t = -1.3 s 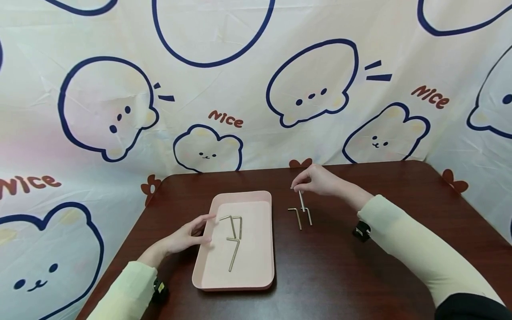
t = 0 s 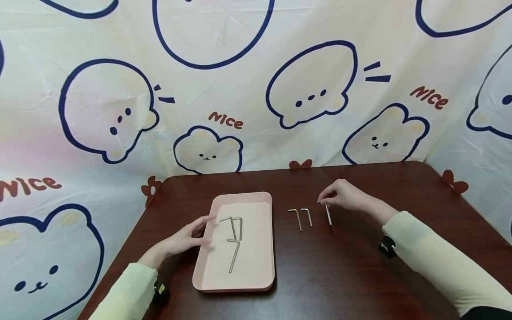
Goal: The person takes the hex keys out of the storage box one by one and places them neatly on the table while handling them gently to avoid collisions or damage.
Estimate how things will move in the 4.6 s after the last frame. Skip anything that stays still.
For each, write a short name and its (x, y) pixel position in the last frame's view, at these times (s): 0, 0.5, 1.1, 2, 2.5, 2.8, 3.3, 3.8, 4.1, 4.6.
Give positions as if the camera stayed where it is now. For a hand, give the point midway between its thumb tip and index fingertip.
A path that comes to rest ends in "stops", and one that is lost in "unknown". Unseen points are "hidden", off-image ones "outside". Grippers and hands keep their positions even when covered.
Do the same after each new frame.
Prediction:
right hand: (315, 202) (314, 205) (310, 207) (309, 207) (305, 199) (301, 196) (293, 195) (282, 196) (274, 200) (263, 209)

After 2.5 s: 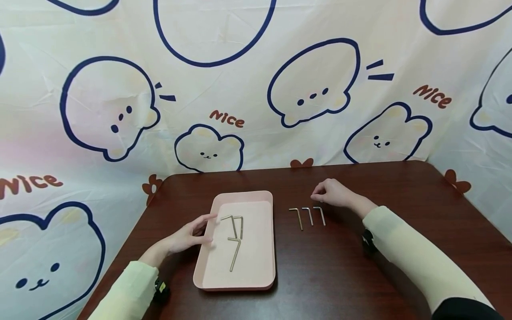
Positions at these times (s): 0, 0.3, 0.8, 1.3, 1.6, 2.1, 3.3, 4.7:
right hand: (307, 198) (302, 196) (294, 194) (283, 195) (276, 199) (264, 208) (244, 226) (232, 242)

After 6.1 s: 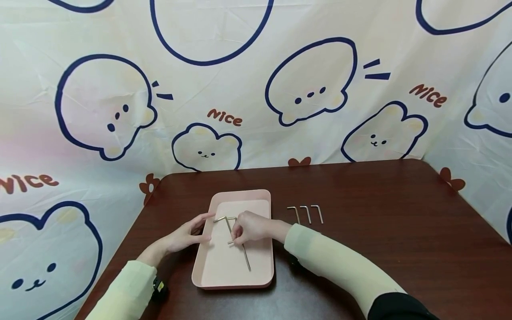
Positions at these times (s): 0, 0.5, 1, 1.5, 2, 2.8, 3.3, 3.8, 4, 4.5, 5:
large metal hex key: (245, 254) (249, 247) (264, 232) (276, 223) (287, 219) (311, 216) (323, 213) (332, 211) (333, 210) (334, 212) (335, 216)
right hand: (231, 243) (234, 235) (247, 221) (259, 214) (270, 209) (294, 205) (307, 201) (315, 198) (317, 198) (320, 201) (321, 205)

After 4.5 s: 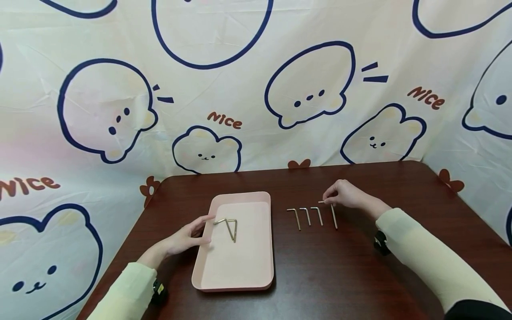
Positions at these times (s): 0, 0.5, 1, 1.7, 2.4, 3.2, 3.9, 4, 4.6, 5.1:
right hand: (319, 202) (321, 206) (320, 207) (317, 202) (301, 198) (274, 199) (255, 205) (252, 207) (237, 213) (231, 219)

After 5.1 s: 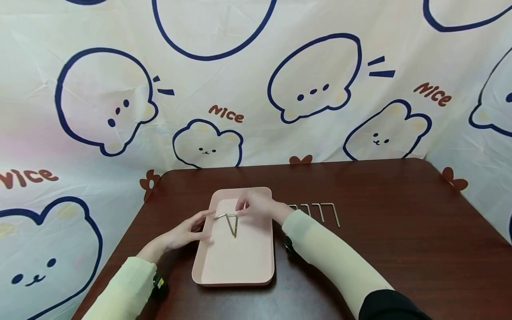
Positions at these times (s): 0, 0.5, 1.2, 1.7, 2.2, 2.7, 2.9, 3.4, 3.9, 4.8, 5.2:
medium metal hex key: (237, 223) (236, 225) (250, 225) (246, 230) (242, 230) (246, 221) (251, 217) (265, 203) (285, 201) (314, 203) (327, 203)
right hand: (232, 214) (228, 220) (233, 221) (234, 222) (231, 220) (233, 210) (236, 205) (250, 195) (270, 192) (301, 192) (312, 192)

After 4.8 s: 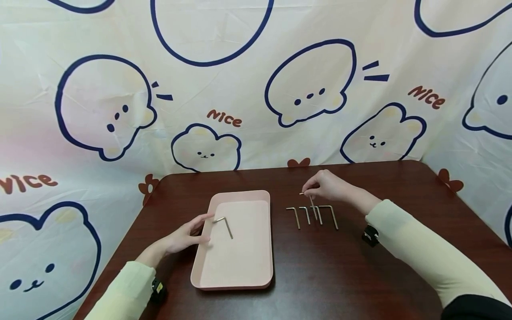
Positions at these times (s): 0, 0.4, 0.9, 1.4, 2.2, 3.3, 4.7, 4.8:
medium metal hex key: (312, 204) (325, 204) (336, 203) (344, 206) (345, 216) stops
right hand: (298, 195) (310, 194) (323, 192) (332, 195) (332, 206) (331, 206) (303, 193) (298, 193)

